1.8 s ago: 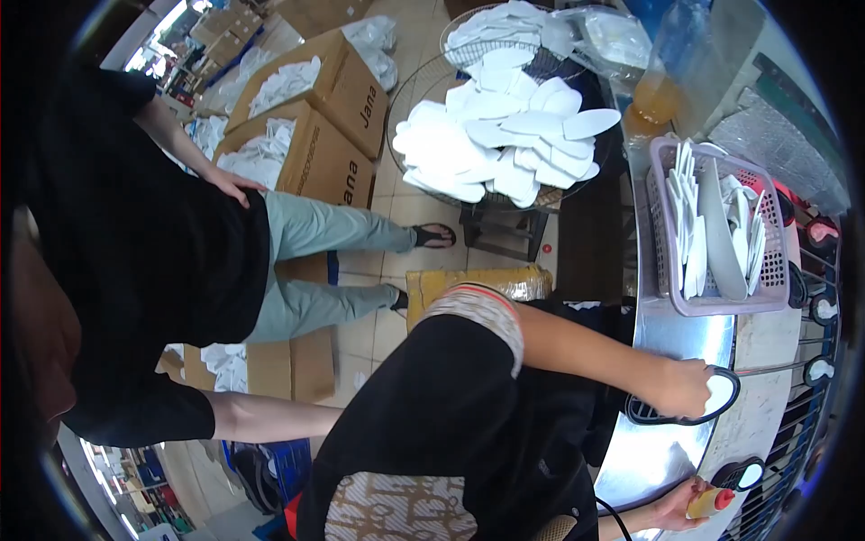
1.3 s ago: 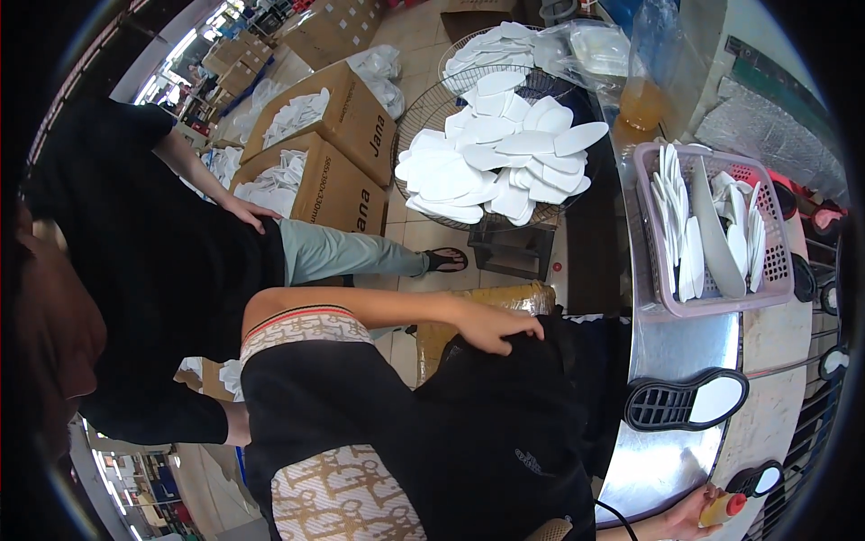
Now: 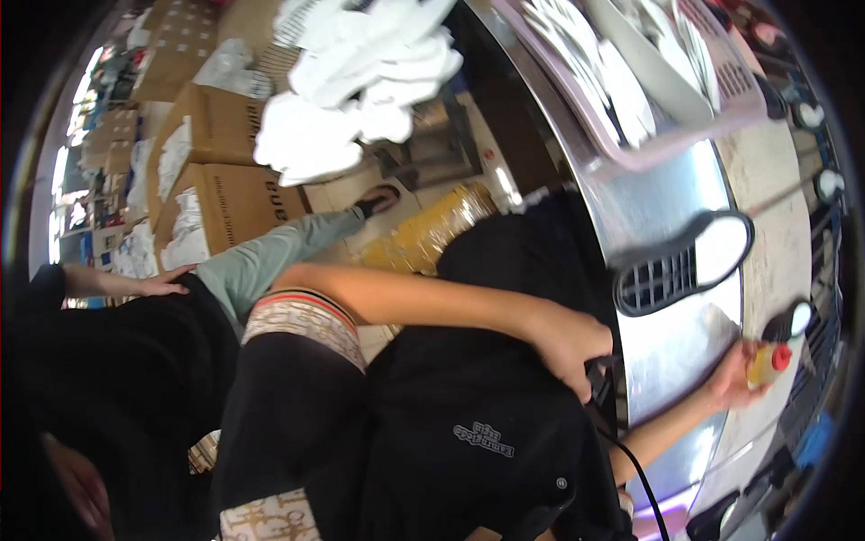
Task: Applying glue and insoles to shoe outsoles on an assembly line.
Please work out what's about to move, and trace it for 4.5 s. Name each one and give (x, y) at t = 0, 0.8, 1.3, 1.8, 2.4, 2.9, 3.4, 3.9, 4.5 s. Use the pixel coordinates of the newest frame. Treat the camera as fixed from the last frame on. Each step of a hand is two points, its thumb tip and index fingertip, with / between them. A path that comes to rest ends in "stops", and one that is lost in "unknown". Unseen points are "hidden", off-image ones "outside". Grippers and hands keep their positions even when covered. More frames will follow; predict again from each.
black outsole with white pad: (683, 262) (683, 262) (683, 262) (683, 262) (683, 262) (683, 262) (675, 242) (685, 257) (809, 198)
left hand: (581, 394)/(593, 370) (426, 262)/(437, 286) (411, 283)/(408, 303) (397, 292)/(386, 299) (373, 295)/(361, 290) (420, 264)/(408, 251) (718, 241)/(742, 240) (618, 320)/(682, 283) (812, 227)/(805, 201)

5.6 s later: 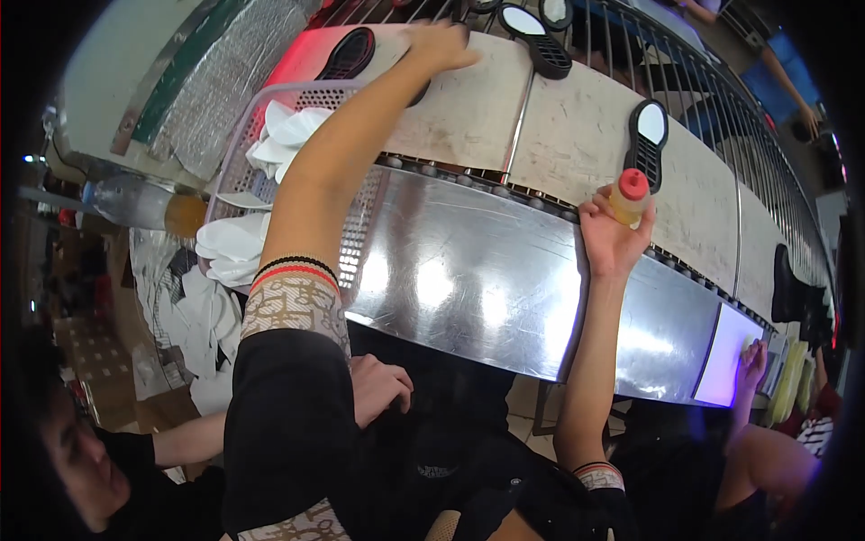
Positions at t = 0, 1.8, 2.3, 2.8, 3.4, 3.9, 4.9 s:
glue bottle with red cap: (629, 197) (615, 182) (604, 175) (607, 182) (601, 179) (606, 196) (624, 165)
black rubber outsole: (423, 74) (507, 224) stops
white insole pad: hidden hidden hidden (422, 242) (525, 184) (523, 148) (425, 272)
left hand: (446, 58)/(433, 39) (399, 418)/(394, 401) (391, 422)/(390, 407) (332, 232)/(339, 210) (518, 165)/(514, 146) (539, 104)/(551, 130) (435, 183)/(500, 187)
right hand: (642, 194)/(612, 170) (636, 192)/(607, 166) (630, 187)/(604, 165) (631, 188)/(600, 164) (628, 183)/(603, 165) (642, 206)/(637, 179) (662, 160)/(651, 139)

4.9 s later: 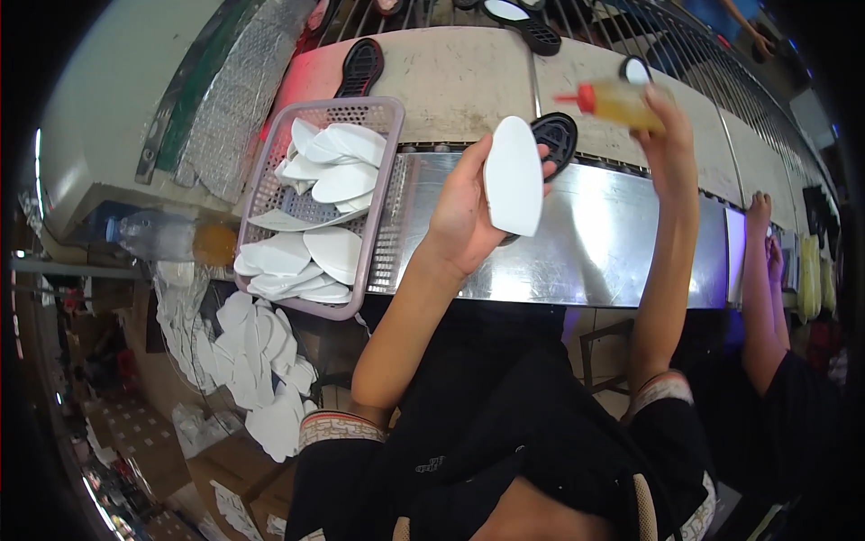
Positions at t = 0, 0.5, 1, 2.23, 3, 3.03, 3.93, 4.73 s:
glue bottle with red cap: (619, 104) (591, 141) (649, 170) (660, 175) (638, 185) (631, 181) (636, 177) (656, 187)
black rubber outsole: (543, 156) (543, 156) (543, 156) (533, 176) (499, 80) stops
white insole pad: (514, 176) (532, 194) (541, 137) (562, 142) hidden hidden (500, 51) (500, 51)
black lasted shoe upper: outside outside outside outside outside outside (637, 11) (787, 272)
left hand: (487, 136)/(534, 134) (500, 155)/(540, 158) (552, 128)/(531, 101) (546, 191)/(547, 154) (545, 1)/outside outside (596, 24)/outside (647, 75)/(654, 59)
right hand: (645, 92)/(634, 82) (584, 138)/(593, 99) (668, 172)/(649, 158) (679, 181)/(662, 167) (666, 195)/(644, 175) (665, 193)/(642, 173) (658, 184)/(637, 163) (676, 192)/(655, 170)

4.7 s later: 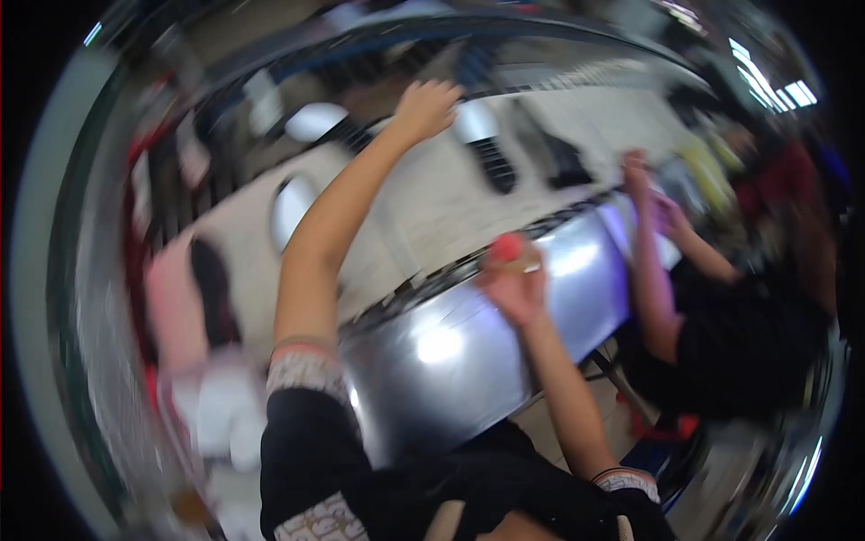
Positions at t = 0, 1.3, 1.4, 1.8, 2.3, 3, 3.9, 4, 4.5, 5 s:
glue bottle with red cap: (512, 257) (522, 257) (514, 254) (489, 246) (485, 243) (495, 238) (497, 215) (492, 218) (482, 239) (482, 244)
black rubber outsole: (214, 291) (214, 291) (214, 291) (214, 291) (214, 291) (224, 288) (396, 425) stops
white insole pad: hidden hidden hidden hidden hidden hidden hidden (285, 501) (279, 499) (384, 382)
black lasted shoe upper: (192, 151) (191, 149) (206, 154) (411, 219) (415, 208) (416, 225) stops
left hand: (450, 122)/(450, 97) (220, 159)/(184, 148) (213, 174)/(199, 134) (337, 202)/(370, 170) (349, 206)/(371, 168) (264, 311)/(235, 291) (301, 501)/(293, 514) (270, 497)/(257, 515) (267, 497)/(251, 499) (367, 381)/(353, 368)
right hand: (535, 246)/(504, 241) (541, 247)/(507, 242) (533, 239)/(499, 239) (513, 232)/(482, 226) (510, 232)/(482, 230) (520, 229)/(487, 228) (515, 216)/(480, 210) (514, 218)/(478, 212) (506, 231)/(487, 234) (508, 231)/(485, 233)

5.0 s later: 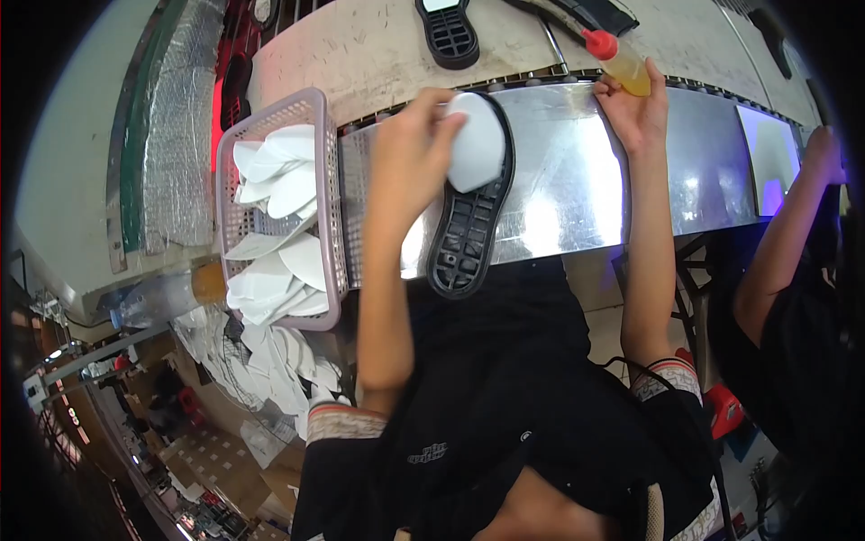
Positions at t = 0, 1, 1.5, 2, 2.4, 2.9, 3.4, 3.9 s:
glue bottle with red cap: (620, 64) (517, 83) (538, 68) (558, 37) (559, 40) (561, 44) hidden hidden
white insole pad: (473, 142) (451, 120) (471, 141) (476, 147) (483, 146) (479, 147) (483, 150) (477, 158)
left hand: (454, 124)/(444, 111) (423, 79)/(462, 75) (446, 90)/(492, 93) (496, 111)/(463, 96) (500, 120)/(460, 107) (497, 120)/(457, 110) (501, 115)/(461, 111) (467, 146)/(441, 138)
right hand: (650, 60)/(625, 55) (527, 84)/(522, 32) (545, 55)/(546, 19) (581, 21)/(580, 25) (578, 20)/(576, 18) (582, 18)/(578, 15) (590, 294)/(570, 294) (551, 305)/(545, 294)

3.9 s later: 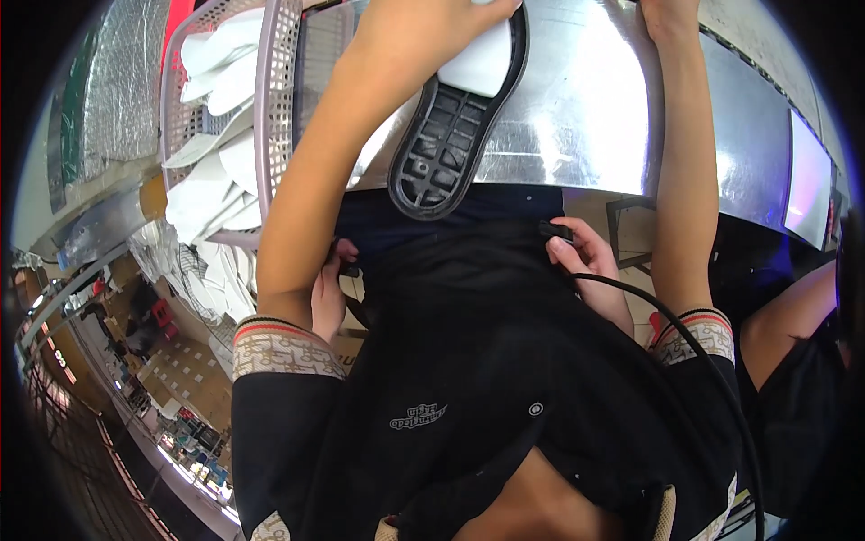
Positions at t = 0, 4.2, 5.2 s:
left hand: (470, 32)/(437, 20) (388, 319)/(388, 313) (416, 352)/(414, 349)
right hand: (541, 244)/(536, 229) outside outside

